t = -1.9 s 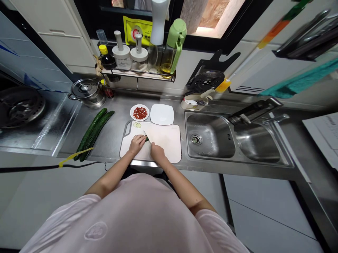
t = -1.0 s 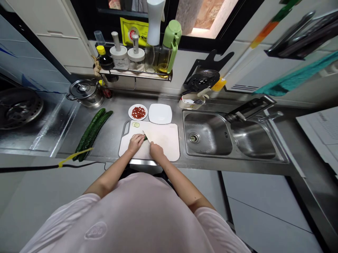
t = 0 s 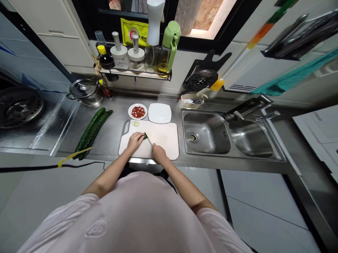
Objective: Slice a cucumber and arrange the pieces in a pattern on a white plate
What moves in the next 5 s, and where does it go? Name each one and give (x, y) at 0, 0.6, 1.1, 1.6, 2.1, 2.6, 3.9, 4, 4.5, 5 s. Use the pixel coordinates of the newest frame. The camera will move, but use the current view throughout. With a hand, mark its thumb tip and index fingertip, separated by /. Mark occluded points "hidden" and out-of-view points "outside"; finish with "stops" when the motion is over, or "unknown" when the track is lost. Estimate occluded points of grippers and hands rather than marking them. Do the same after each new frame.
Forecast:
kitchen knife with black handle: (151, 143) (152, 140) (156, 138) (158, 139) (162, 139) (161, 139) (160, 139) (160, 139) (160, 140) (155, 137)
thin cucumber slice: hidden (148, 134) (150, 133) (150, 134) (141, 127) (140, 124) stops
left hand: (144, 137)/(145, 135) (143, 136)/(144, 135) (140, 130)/(142, 128) (150, 135)/(151, 132) (140, 128)/(139, 128) (138, 125)/(138, 124) (136, 126)/(136, 124) (136, 127)/(136, 124) (136, 132)/(136, 130) (140, 135)/(140, 134)
right hand: (155, 149)/(154, 148) (159, 147)/(157, 146) (164, 141)/(162, 137) (166, 141)/(163, 135) (169, 143)/(167, 137) (169, 144)/(167, 139) (168, 145)/(166, 140) (168, 145)/(166, 140) (167, 145)/(166, 140) (160, 142)/(159, 139)

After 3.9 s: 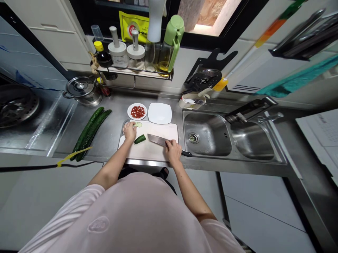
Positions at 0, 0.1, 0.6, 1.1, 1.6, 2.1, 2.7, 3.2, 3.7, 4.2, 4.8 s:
kitchen knife with black handle: (160, 141) (160, 141) (160, 141) (155, 139) (149, 138) (149, 139) (148, 139) (148, 139) (150, 144) (150, 144) (148, 141)
left hand: (135, 127)/(135, 125) (135, 127)/(135, 125) (135, 133)/(135, 131) (139, 137)/(139, 135) (141, 138)/(142, 136) (142, 139)/(144, 136) stops
right hand: (168, 147)/(166, 142) (168, 147)/(166, 142) (167, 147)/(166, 142) (160, 144)/(159, 140) (153, 144)/(153, 144) (151, 145)/(152, 144) (151, 146)/(151, 144) (152, 146)/(151, 144) (154, 152)/(153, 150) (154, 151)/(153, 149) (153, 148)/(151, 146)

